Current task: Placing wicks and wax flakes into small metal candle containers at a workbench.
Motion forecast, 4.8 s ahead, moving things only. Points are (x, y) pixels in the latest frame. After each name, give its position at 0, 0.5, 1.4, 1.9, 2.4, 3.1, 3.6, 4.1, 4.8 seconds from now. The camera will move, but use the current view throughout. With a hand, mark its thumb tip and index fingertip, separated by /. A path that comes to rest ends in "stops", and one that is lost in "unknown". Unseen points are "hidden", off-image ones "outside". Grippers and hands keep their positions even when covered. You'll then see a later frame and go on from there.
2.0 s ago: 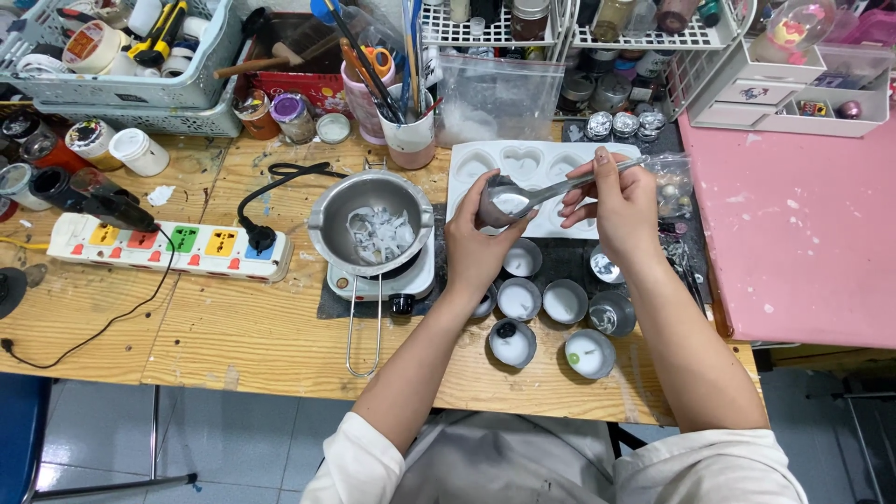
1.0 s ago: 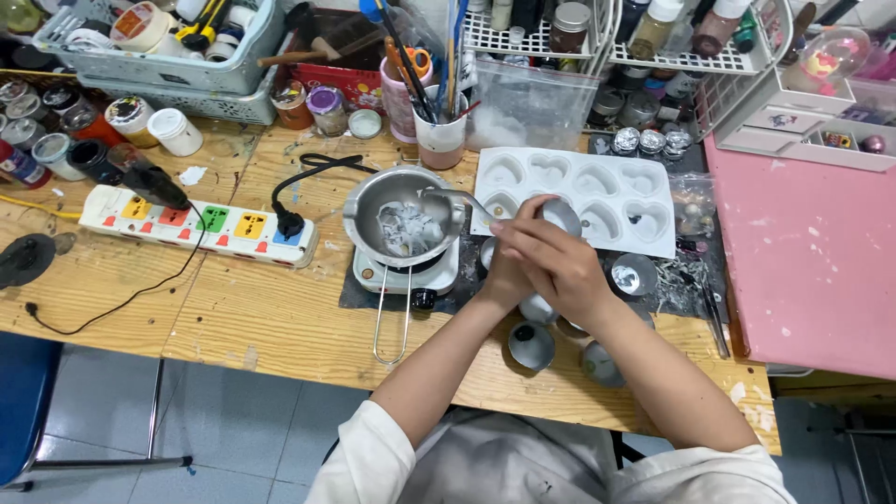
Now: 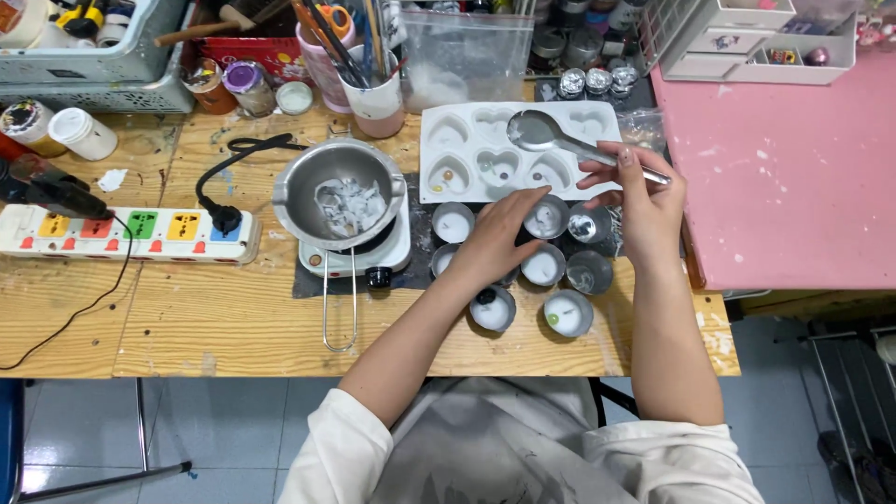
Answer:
metal spoon: (581, 147) (584, 151) (589, 164) (591, 165) (593, 170) (536, 271) (520, 285) stops
small metal candle tin: (491, 309) (491, 309) (491, 309) (502, 303) (506, 205) (488, 201) (505, 216) (513, 226) (514, 228)
small black ornament: (486, 297) (486, 297) (486, 297) (502, 282) (500, 186) (485, 182) (501, 196) hidden hidden
left hand: (540, 246)/(548, 188) (537, 242)/(548, 218) (519, 344)/(472, 293) (512, 326)/(488, 279) (514, 231)/(498, 180) (502, 229)/(479, 175) (510, 244)/(498, 190) (517, 251)/(506, 200) (519, 255)/(509, 202)
right hand: (624, 151)/(600, 148) (630, 148)/(604, 147) (666, 148)/(615, 160) (665, 147)/(618, 161) (661, 151)/(617, 166) (533, 302)/(518, 254) (530, 216)/(526, 195) (518, 220)/(521, 208) (523, 218)/(527, 205)

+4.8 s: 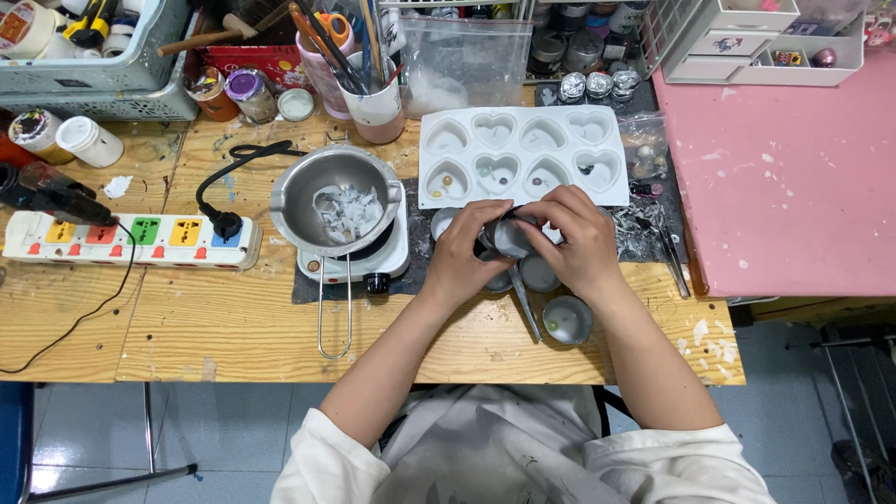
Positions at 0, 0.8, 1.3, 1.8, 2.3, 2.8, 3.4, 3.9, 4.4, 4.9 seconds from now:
metal spoon: (521, 293) (521, 293) (521, 293) (521, 293) (521, 293) (517, 290) (531, 289) (528, 223) (537, 218) (548, 211)
small metal candle tin: (512, 234) (510, 227) (507, 227) (504, 228) (494, 220) (485, 215) (478, 210) (473, 206) (473, 204) (473, 220)
small black ornament: hidden (531, 213) (631, 169) hidden hidden hidden hidden hidden hidden hidden
left hand: (518, 261)/(507, 208) (516, 257)/(500, 201) (517, 258)/(503, 197) (517, 258)/(501, 198) (507, 252)/(483, 195) (502, 244)/(472, 187) (497, 240)/(462, 182) (494, 232)/(454, 178) (493, 233)/(456, 177) (499, 243)/(452, 198)
right hand: (521, 224)/(524, 211) (541, 224)/(547, 215) (639, 175)/(645, 170) (650, 192)/(663, 187) (537, 229)/(558, 220) (501, 267)/(525, 260) (517, 250)/(528, 225) (530, 231)/(523, 213) (519, 234)/(513, 220) (555, 216)/(554, 200)

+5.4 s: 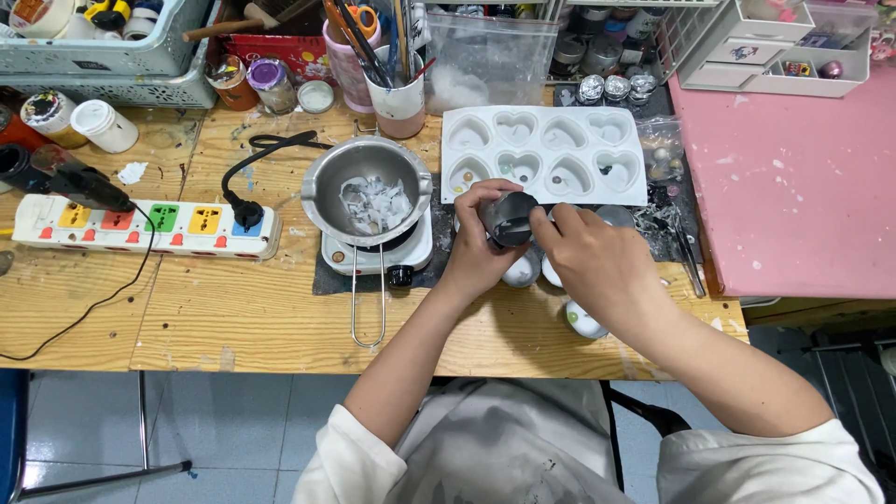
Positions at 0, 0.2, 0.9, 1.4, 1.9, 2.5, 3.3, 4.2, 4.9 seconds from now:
metal spoon: (532, 224) (534, 219) (530, 234) (541, 241) (539, 243) (521, 237) (546, 254) (429, 154) (414, 160)
small metal candle tin: (510, 220) (511, 219) (515, 228) (526, 243) (522, 246) (506, 237) (502, 225) (509, 225) (512, 226)
left hand: (533, 240)/(496, 196) (533, 241)/(495, 195) (536, 255)/(515, 197) (531, 261)/(531, 217) (538, 278)/(536, 207) (480, 215)/(509, 217) (471, 195)/(502, 210) (477, 194)/(501, 200) (483, 195)/(508, 214)
right hand: (566, 248)/(544, 212) (568, 249)/(547, 212) (559, 248)/(558, 241) (553, 251)/(557, 250) (567, 261)/(557, 248) (522, 251)/(532, 244) (519, 242)/(532, 253) (405, 166)/(445, 141) (392, 192)/(433, 145)

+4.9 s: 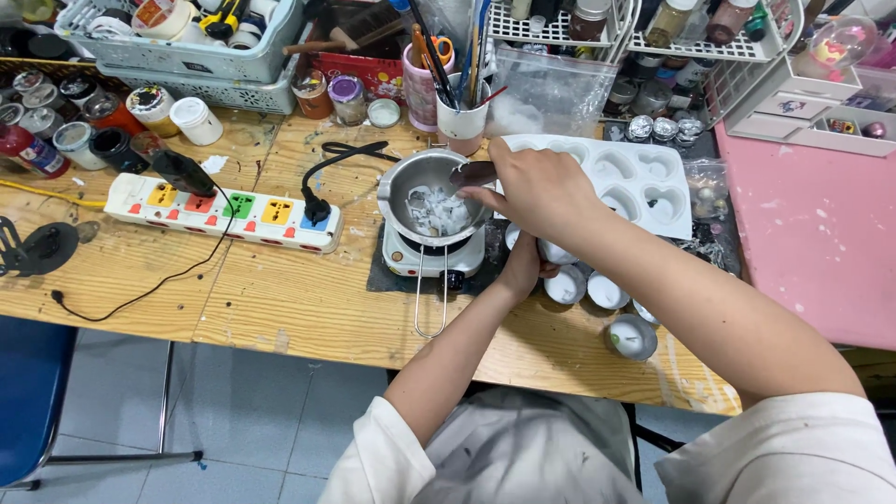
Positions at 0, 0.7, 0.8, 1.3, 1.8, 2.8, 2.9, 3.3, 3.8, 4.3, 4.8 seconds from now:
metal spoon: (490, 172) (488, 164) (486, 160) (489, 162) (593, 224) (561, 259) (561, 258) (562, 254) (567, 258) (600, 276) (507, 174)
left hand: (534, 215)/(556, 235) (533, 208)/(560, 232) (534, 207)/(558, 234) (528, 205)/(554, 231) (521, 206)/(559, 222) (531, 228)/(557, 238) (531, 230)/(556, 238) (537, 227)/(560, 242) (539, 229)/(562, 241) (537, 221)/(560, 231) (517, 211)/(543, 233)
right hand: (464, 199)/(504, 162) (479, 184)/(456, 173) (474, 183)/(451, 167) (475, 183)/(454, 169) (615, 236)/(602, 219) (589, 273)/(582, 262) (590, 272)/(580, 261) (585, 277)/(577, 267) (579, 279)/(575, 273) (566, 263)/(578, 269) (493, 186)/(518, 189)

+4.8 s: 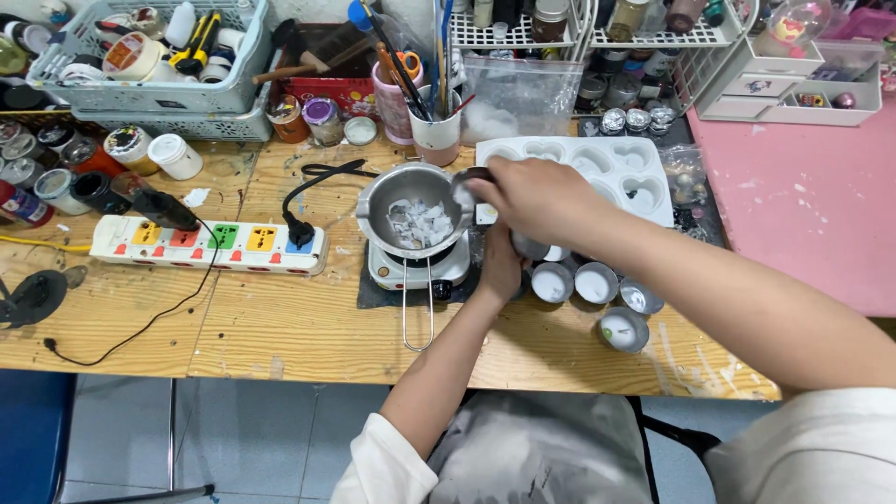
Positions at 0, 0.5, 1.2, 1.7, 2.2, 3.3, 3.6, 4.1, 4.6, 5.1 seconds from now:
metal spoon: (483, 179) (469, 178) (556, 237) (564, 237) (540, 236) (553, 253) (554, 253) (515, 196) (469, 172) (556, 236)
small metal candle tin: (531, 242) (533, 241) (534, 241) (535, 237) (530, 241) (543, 258) (545, 255) (534, 235) stops
left hand: (500, 214)/(528, 233) (501, 208)/(540, 227) (509, 222)/(536, 212) (509, 217)/(543, 213) (502, 213)/(539, 220) (532, 223)/(556, 242) (529, 218)/(554, 241) (504, 212)/(527, 231) (508, 211)/(534, 229) (508, 207)/(544, 230)
right hand: (471, 192)/(496, 193) (471, 182)/(482, 169) (590, 263)/(576, 244) (576, 255)/(568, 235) (564, 251)/(565, 245) (570, 274)/(567, 269) (576, 274)/(567, 264) (511, 200)/(527, 205) (464, 178)/(487, 153) (596, 258)/(586, 242)

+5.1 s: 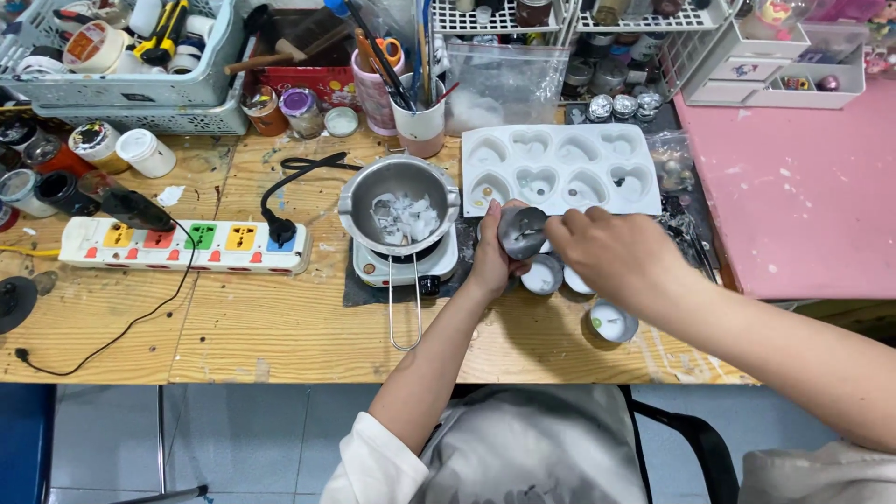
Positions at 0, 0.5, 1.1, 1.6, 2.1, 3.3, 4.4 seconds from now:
metal spoon: (540, 230) (533, 236) (535, 245) (542, 248) (578, 280) (478, 165) (512, 218)
small metal candle tin: (522, 232) (521, 237) (526, 243) (536, 251) (538, 245) (518, 231) (499, 224)
left hand: (490, 201)/(528, 223) (492, 207)/(535, 227) (500, 216)/(534, 224) (525, 222)/(528, 258) (515, 219)/(542, 230) (488, 199)/(533, 230) (472, 210)/(502, 206)
right hand: (581, 251)/(570, 235) (562, 251)/(561, 246) (556, 262)/(552, 256) (566, 268)/(564, 262) (546, 263)/(555, 270) (484, 175)/(499, 158) (539, 237)/(540, 218)

